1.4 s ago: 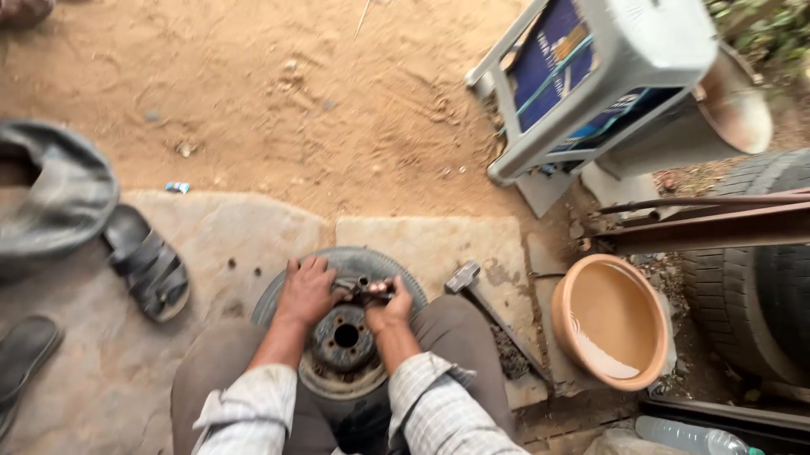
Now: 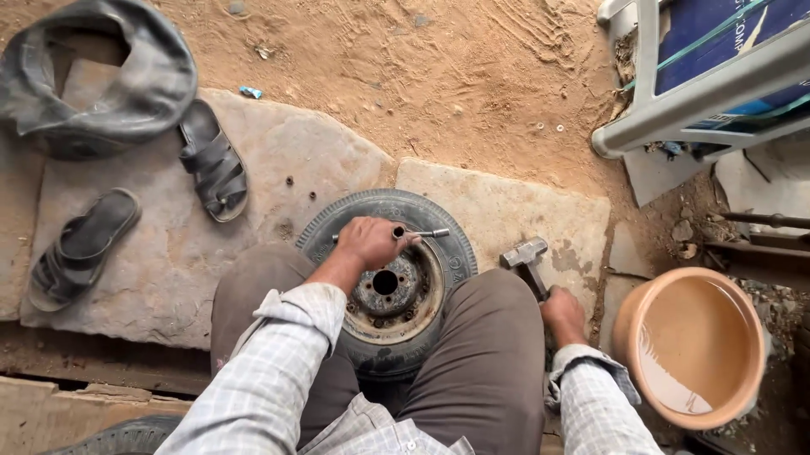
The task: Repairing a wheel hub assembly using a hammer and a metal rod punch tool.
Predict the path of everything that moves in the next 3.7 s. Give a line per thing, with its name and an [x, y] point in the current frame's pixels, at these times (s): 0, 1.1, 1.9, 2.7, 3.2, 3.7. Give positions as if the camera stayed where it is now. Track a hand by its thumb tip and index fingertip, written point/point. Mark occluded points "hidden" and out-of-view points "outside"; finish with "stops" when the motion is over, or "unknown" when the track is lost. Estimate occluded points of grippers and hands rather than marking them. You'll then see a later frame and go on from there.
metal hammer with dark handle: [533, 274] [444, 220] [452, 221] [545, 275] stops
metal cross socket wrench: [397, 235] [407, 226] [408, 231] [410, 222] [418, 222] [420, 231]
left hand: [420, 239]/[404, 239] [425, 231]/[400, 232] [427, 238]/[406, 237] [426, 231]/[400, 230] [409, 243]/[405, 224] [395, 243]/[384, 237]
right hand: [539, 301]/[551, 292] [474, 245]/[498, 258] [471, 251]/[480, 252] [546, 295]/[566, 297] [448, 216]/[424, 220] [456, 200]/[445, 214]

